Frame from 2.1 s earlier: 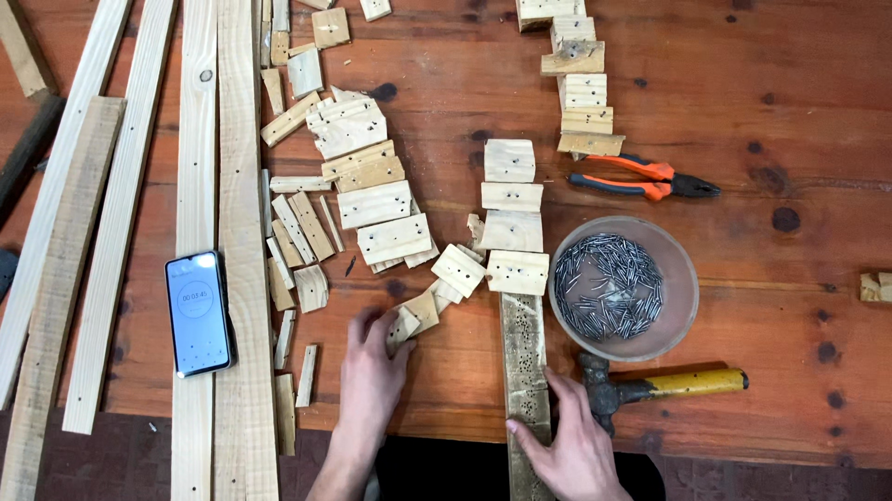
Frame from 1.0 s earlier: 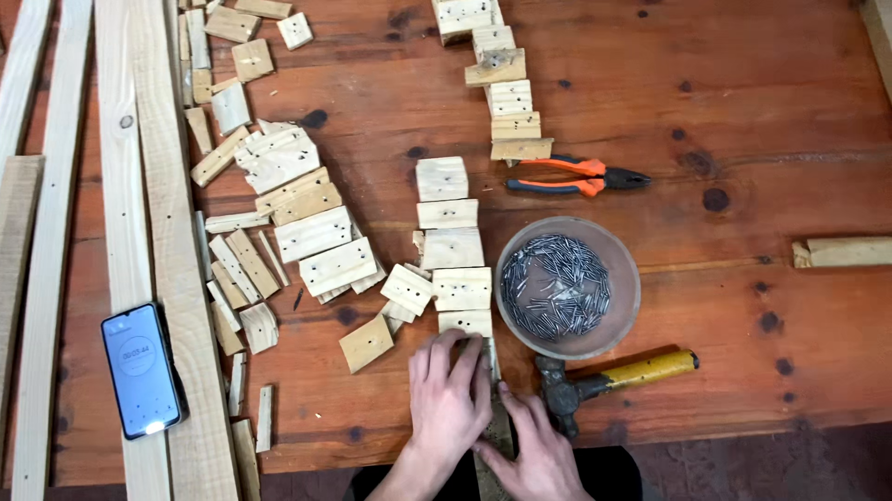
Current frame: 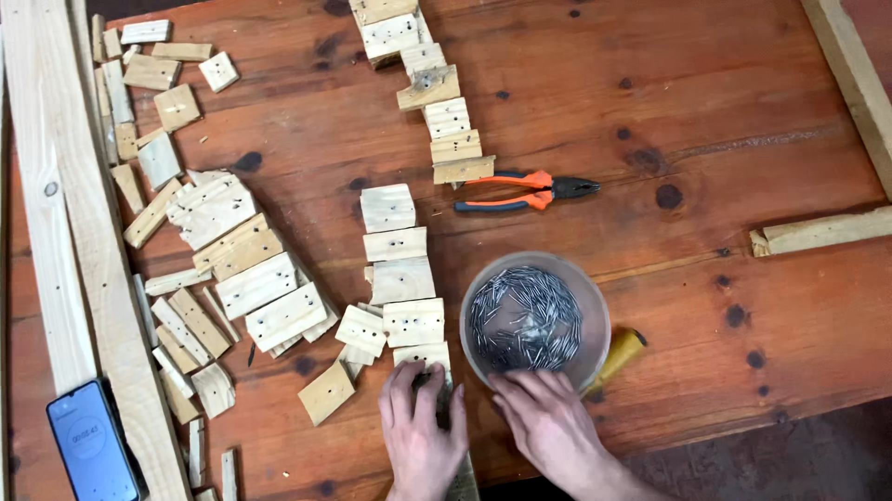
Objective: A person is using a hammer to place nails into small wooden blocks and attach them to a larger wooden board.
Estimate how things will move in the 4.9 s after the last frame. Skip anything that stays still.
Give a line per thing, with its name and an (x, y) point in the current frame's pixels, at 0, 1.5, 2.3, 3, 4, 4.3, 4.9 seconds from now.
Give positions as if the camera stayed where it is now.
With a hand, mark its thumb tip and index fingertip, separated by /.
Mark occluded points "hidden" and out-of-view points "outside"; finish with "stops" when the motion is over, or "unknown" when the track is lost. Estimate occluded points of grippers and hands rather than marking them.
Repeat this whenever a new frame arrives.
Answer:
hammer with yellow handle: (599, 373) (599, 373) (599, 373) (599, 373) (569, 405) (570, 427) (528, 368)
left hand: (459, 386)/(440, 367) (460, 384)/(446, 367) (459, 387)/(439, 366) (432, 395)/(430, 372) (434, 366)/(432, 358) (435, 366)/(431, 357) (434, 370)/(425, 355)
right hand: (498, 399)/(491, 377) (504, 334)/(497, 330) (463, 357)/(463, 351) (437, 366)/(426, 364) (575, 419)/(561, 391) (569, 442)/(565, 413) (519, 403)/(521, 370)

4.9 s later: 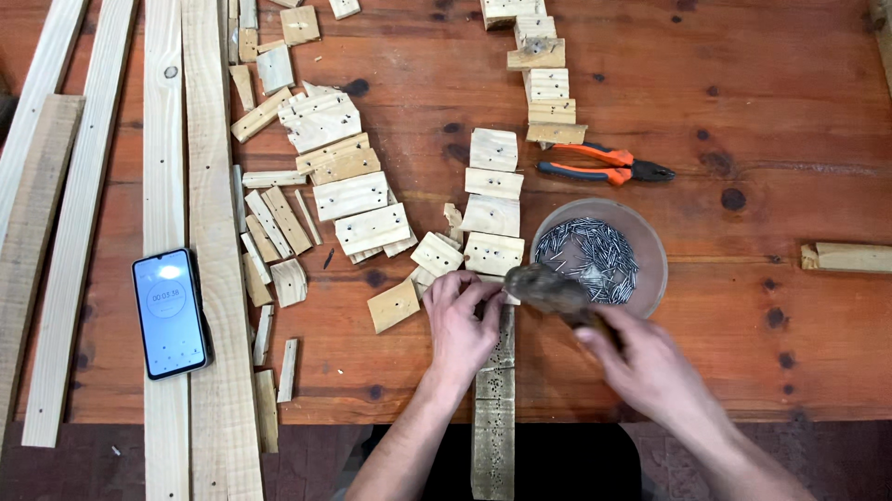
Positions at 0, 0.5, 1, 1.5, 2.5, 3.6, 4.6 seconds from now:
hammer with yellow handle: (585, 317) (592, 322) (596, 379) (587, 369) stops
left hand: (502, 300)/(496, 286) (503, 314)/(461, 262) (502, 311)/(504, 288) (499, 308)/(504, 286) (503, 303)/(505, 281) (508, 302)/(509, 294) (493, 287)/(502, 279)
right hand: (585, 336)/(585, 313) (589, 344)/(593, 330) (602, 394)/(606, 360) (603, 372)/(605, 353) (580, 284)/(580, 280) (522, 294)/(517, 286) (588, 386)/(597, 354)

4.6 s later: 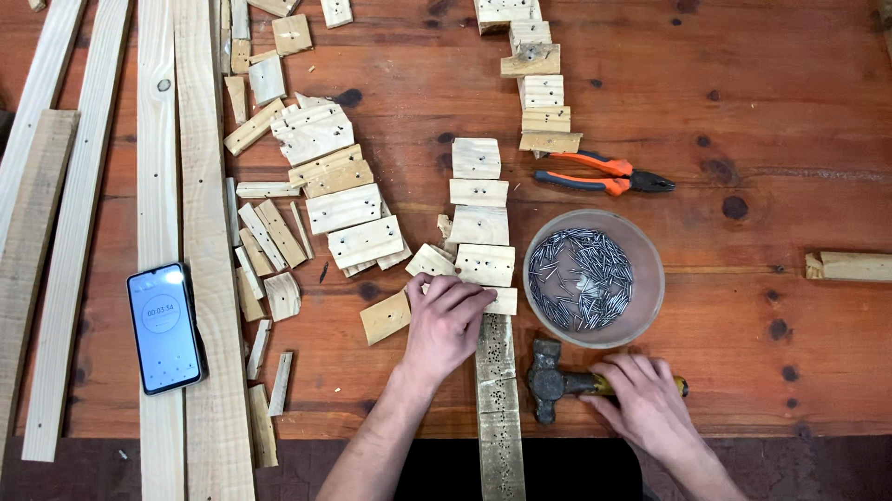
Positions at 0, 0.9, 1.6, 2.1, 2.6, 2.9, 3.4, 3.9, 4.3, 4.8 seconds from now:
hammer with yellow handle: (588, 384) (557, 326) (530, 338) (605, 351) (575, 343) (562, 327) (551, 323) (592, 328) (570, 317) (615, 383)
left hand: (485, 302)/(494, 294) (480, 302)/(469, 292) (469, 312)/(446, 272) (394, 333)/(403, 319) (488, 306)/(493, 297) (489, 304)/(487, 294) (487, 308)/(481, 302) (478, 316)/(468, 286) (477, 326)/(467, 295) (403, 328)/(385, 293)
right hand: (584, 400)/(594, 366) (557, 347)/(563, 331) (538, 358)/(542, 346) (606, 367)/(603, 355) (583, 359)/(580, 357) (571, 340)/(578, 363) (557, 341)/(558, 327) (594, 342)/(589, 344) (573, 339)/(578, 327) (617, 397)/(618, 365)

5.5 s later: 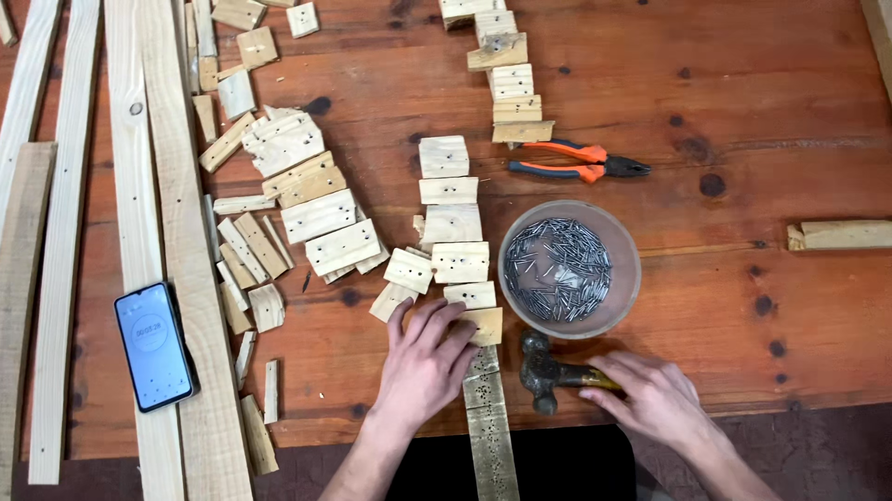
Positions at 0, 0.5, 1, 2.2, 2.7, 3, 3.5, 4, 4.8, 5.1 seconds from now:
hammer with yellow handle: (578, 376) (571, 369) (565, 361) stops
round plastic tub of nails: (569, 269) (569, 269) (569, 269) (587, 281) stops
tan wooden block: (478, 327) (489, 320) (498, 316) (498, 316) (500, 318) (500, 317) (502, 318) (500, 317) (491, 324) (483, 330)
left hand: (476, 346)/(473, 328) (489, 339)/(490, 323) (488, 335)/(492, 320) (486, 335)/(491, 319) (488, 335)/(492, 321) (488, 335)/(492, 318) (489, 334)/(493, 319) (489, 333)/(493, 320) (484, 341)/(484, 314) (478, 349)/(479, 326)
right hand: (585, 395)/(593, 361) (572, 380)/(581, 351) (603, 336)/(603, 323) (610, 320)/(607, 306) (585, 300)/(595, 292) (594, 309)/(603, 301) (596, 302)/(599, 298) (588, 312)/(591, 298) (592, 301)/(605, 289) (551, 314)/(546, 310)

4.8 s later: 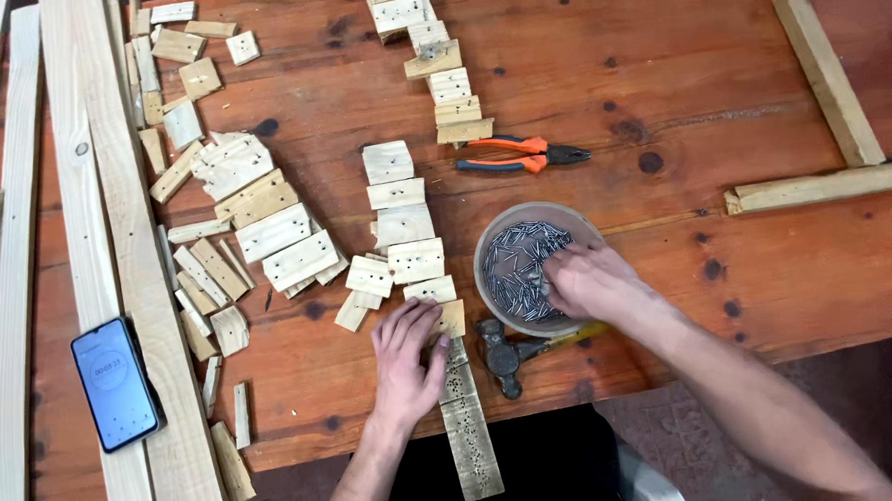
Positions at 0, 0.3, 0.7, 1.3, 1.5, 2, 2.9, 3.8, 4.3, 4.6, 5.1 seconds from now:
hammer with yellow handle: (535, 347) (535, 347) (535, 347) (535, 347) (535, 347) (535, 347) (554, 362) (593, 340) (556, 329) (559, 359) (555, 358)
narrow pale wooden block: (351, 312) (351, 312) (351, 312) (351, 312) (351, 312) (351, 312) (351, 312) (351, 312) (351, 312) (351, 312) (321, 330)
left hand: (444, 337)/(441, 311) (439, 347)/(437, 324) (441, 350)/(426, 321) (440, 344)/(433, 321) (437, 338)/(435, 326) (440, 326)/(437, 324) (435, 330)/(434, 327) (442, 349)/(403, 309) (440, 347)/(399, 304) (376, 341)/(355, 313) (328, 357)/(299, 344)
right hand: (550, 289)/(561, 275) (506, 303)/(500, 300) (451, 327)/(451, 325) (445, 326)/(438, 329) (439, 326)/(432, 326) (467, 339)/(446, 335) (537, 376)/(536, 348) (585, 352)/(569, 345) (554, 330)/(562, 354) (555, 368)/(542, 337) (534, 376)/(534, 340)

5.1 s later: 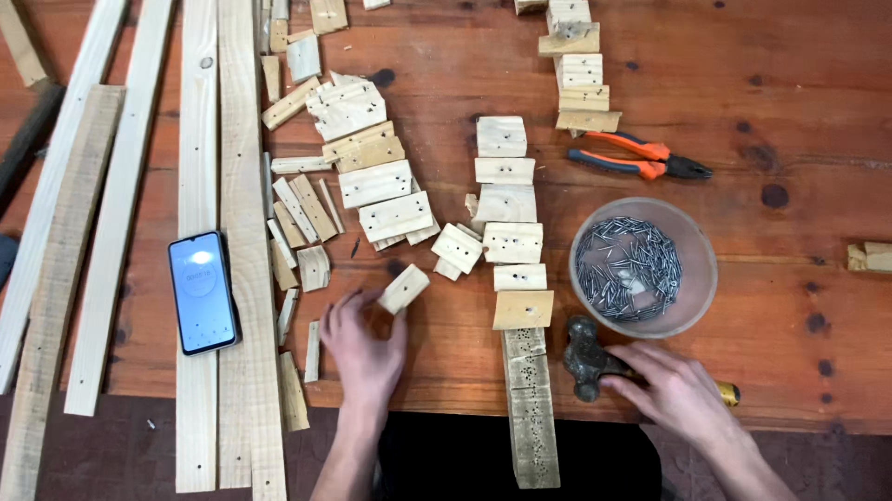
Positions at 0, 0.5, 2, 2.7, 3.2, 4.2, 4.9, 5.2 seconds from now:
narrow pale wooden block: (403, 288) (534, 344) (539, 304) stops
left hand: (409, 316)/(383, 296) (520, 362)/(518, 352) (533, 316)/(530, 289) stops
right hand: (605, 386)/(611, 349) (595, 387)/(601, 354) (594, 370)/(605, 349) (629, 330)/(625, 311) (620, 315)/(624, 297) (621, 296)/(620, 294) (605, 293)/(614, 294) (617, 287)/(617, 283)

